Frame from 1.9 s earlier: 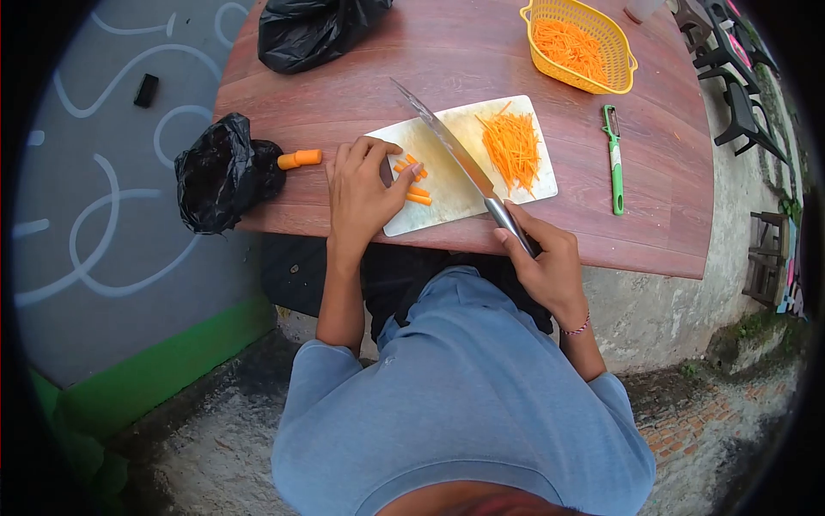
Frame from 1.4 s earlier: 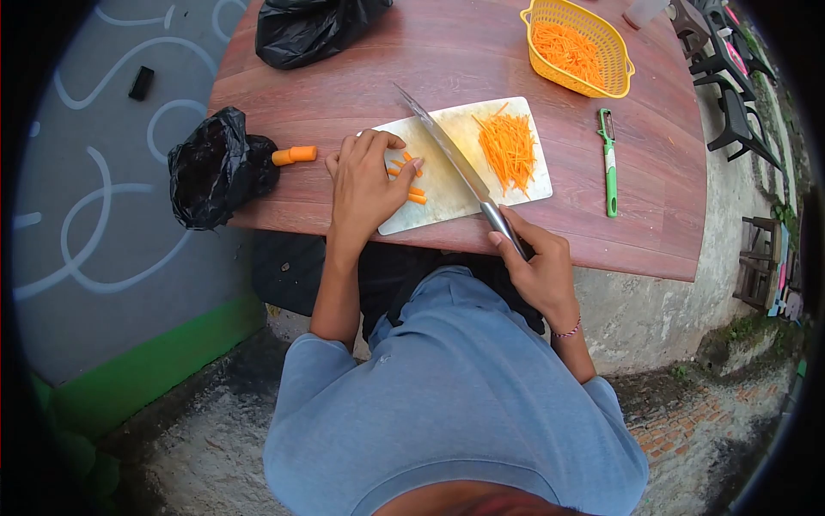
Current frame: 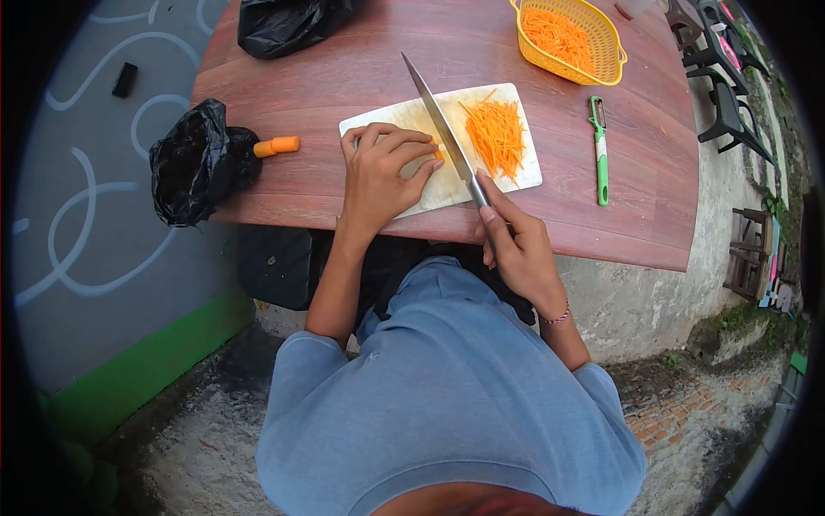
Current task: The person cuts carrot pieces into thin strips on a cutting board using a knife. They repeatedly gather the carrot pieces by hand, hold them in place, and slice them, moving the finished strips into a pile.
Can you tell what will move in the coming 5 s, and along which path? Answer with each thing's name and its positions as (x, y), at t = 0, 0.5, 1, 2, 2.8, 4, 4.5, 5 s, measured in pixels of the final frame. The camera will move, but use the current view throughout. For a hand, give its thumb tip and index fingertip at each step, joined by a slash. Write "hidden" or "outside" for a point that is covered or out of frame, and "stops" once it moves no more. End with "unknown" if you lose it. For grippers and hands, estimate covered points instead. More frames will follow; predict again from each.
large steel kitchen knife: (458, 150) (447, 155) (439, 140) (444, 151) (442, 146) (429, 125) (441, 143) (444, 157)
right hand: (482, 215)/(474, 174) (477, 226)/(471, 185) (462, 207)/(458, 166) (475, 223)/(470, 183) (471, 216)/(467, 177) (452, 190)/(448, 151) (471, 212)/(465, 175) (473, 231)/(468, 189)

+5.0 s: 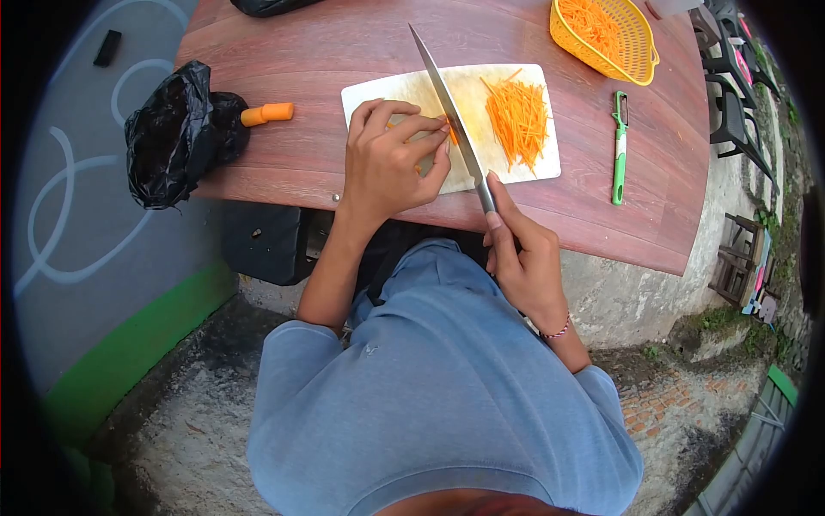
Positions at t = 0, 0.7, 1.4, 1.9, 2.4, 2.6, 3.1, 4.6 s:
large steel kitchen knife: (463, 138) (464, 131) (465, 135) (455, 122) (472, 124) (478, 118) (480, 121) (483, 110)
right hand: (488, 223)/(486, 177) (489, 208)/(486, 166) (490, 215)/(487, 170) (472, 201)/(473, 155) (500, 199)/(495, 159) (504, 189)/(499, 151) (508, 195)/(501, 155) (512, 187)/(505, 146)

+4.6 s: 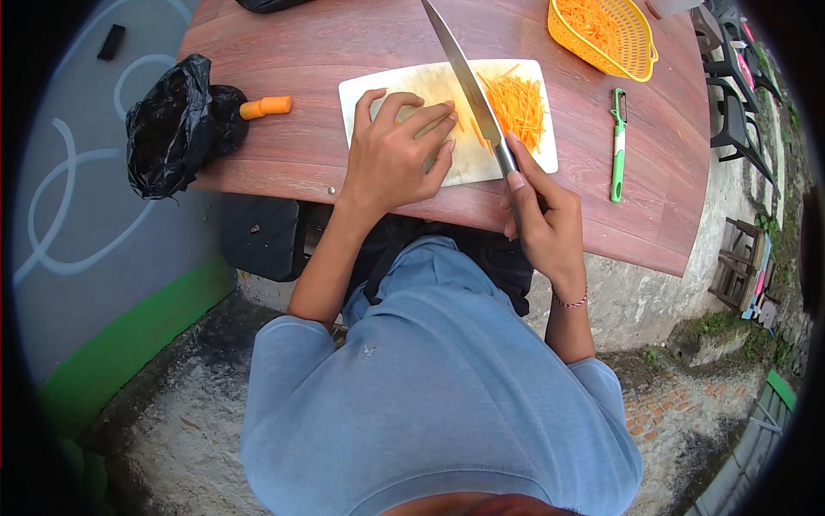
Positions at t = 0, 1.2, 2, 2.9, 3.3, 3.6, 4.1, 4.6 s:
large steel kitchen knife: (478, 103) (465, 117) (466, 116) (462, 114) (450, 87) (476, 132) (450, 125) (482, 116)
left hand: (444, 143)/(450, 122) (445, 137)/(446, 110) (450, 136)/(447, 115) (450, 137)/(447, 116) (449, 133)/(447, 117) (450, 133)/(447, 115) (424, 118)/(426, 107) (472, 163)/(485, 128)
right hand: (507, 180)/(501, 139) (488, 189)/(489, 156) (489, 190)/(490, 158) (481, 195)/(487, 163) (480, 165)/(482, 135) (504, 200)/(503, 170) (481, 196)/(480, 162) (505, 197)/(520, 164)

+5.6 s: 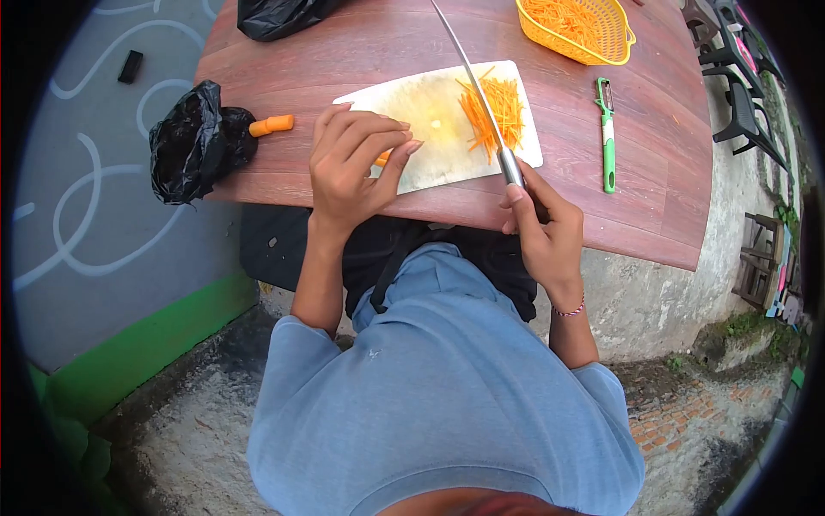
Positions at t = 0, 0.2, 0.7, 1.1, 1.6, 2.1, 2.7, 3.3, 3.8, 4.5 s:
large steel kitchen knife: (487, 110) (473, 118) (445, 140) (448, 142) (456, 130) (448, 125) (444, 123) (440, 126) (425, 96) (443, 121)
small orange carrot slice: hidden (376, 131) (380, 131) (402, 118) (431, 123) stops
left hand: (413, 147)/(411, 142) (364, 145)/(357, 137) (373, 130)/(365, 123) (389, 124)/(389, 114) (406, 125)/(427, 119) (425, 146)/(422, 132) (431, 154)/(430, 136) stops
right hand: (504, 192)/(509, 162) (499, 194)/(500, 164) (479, 209)/(481, 181) (481, 207)/(482, 180) (491, 198)/(489, 166) (493, 188)/(484, 154) (477, 193)/(475, 159) (473, 200)/(475, 166) (465, 161)/(464, 132) (480, 192)/(479, 159)

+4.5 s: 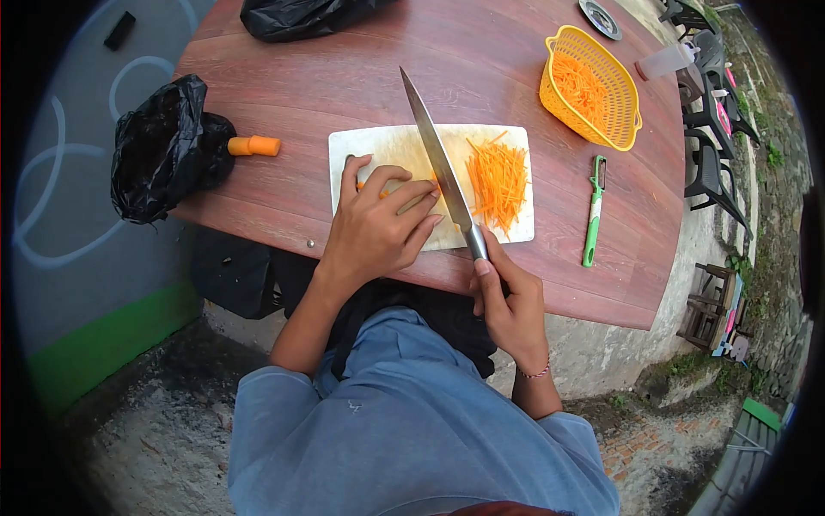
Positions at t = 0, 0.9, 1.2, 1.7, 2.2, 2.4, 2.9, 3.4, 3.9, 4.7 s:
large steel kitchen knife: (449, 183) (448, 168) (447, 168) (447, 180) (445, 184) (445, 188) (439, 157) (447, 171) (445, 177) (445, 151)
right hand: (476, 266)/(477, 229) (473, 247)/(478, 211) (471, 253)/(474, 221) (464, 264)/(470, 229) (461, 268)/(469, 230) (457, 271)/(467, 230) (454, 233)/(467, 196) (460, 252)/(468, 219) (450, 262)/(464, 224) (463, 226)/(470, 196)

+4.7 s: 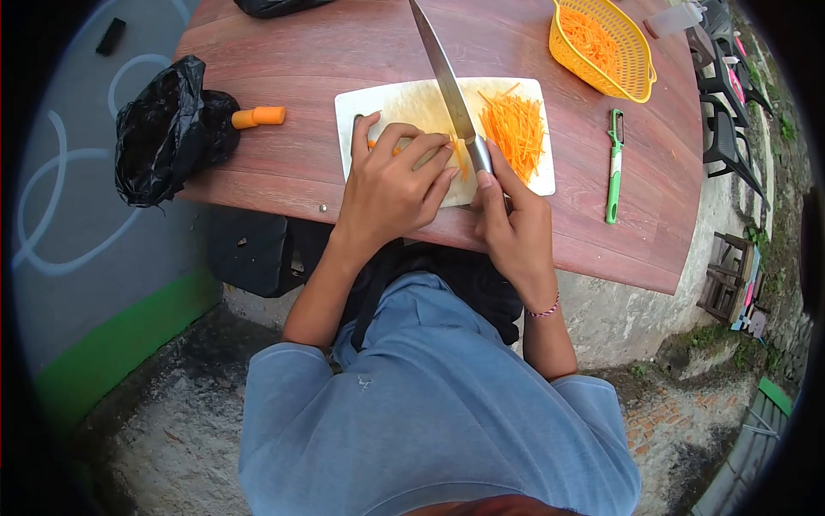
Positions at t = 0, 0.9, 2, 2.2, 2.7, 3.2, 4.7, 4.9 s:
large steel kitchen knife: (456, 103) (489, 137) (524, 130) (502, 138) (470, 156) (462, 161) (452, 142) (452, 147)
small orange carrot slice: hidden hidden (407, 153) (407, 153) (388, 134) (385, 130) (443, 151) (443, 152)
left hand: (447, 172)/(447, 152) (427, 158)/(418, 151) (429, 125)/(436, 101) (374, 152)/(372, 131) (361, 141)/(369, 130) (355, 131)/(379, 118) (437, 166)/(432, 152) (437, 166)/(433, 153)
right hand: (481, 179)/(486, 149) (513, 212)/(513, 179) (534, 223)/(552, 188) (522, 224)/(535, 190) (498, 237)/(506, 205) (492, 241)/(500, 209) (480, 229)/(479, 184) (480, 232)/(480, 189)

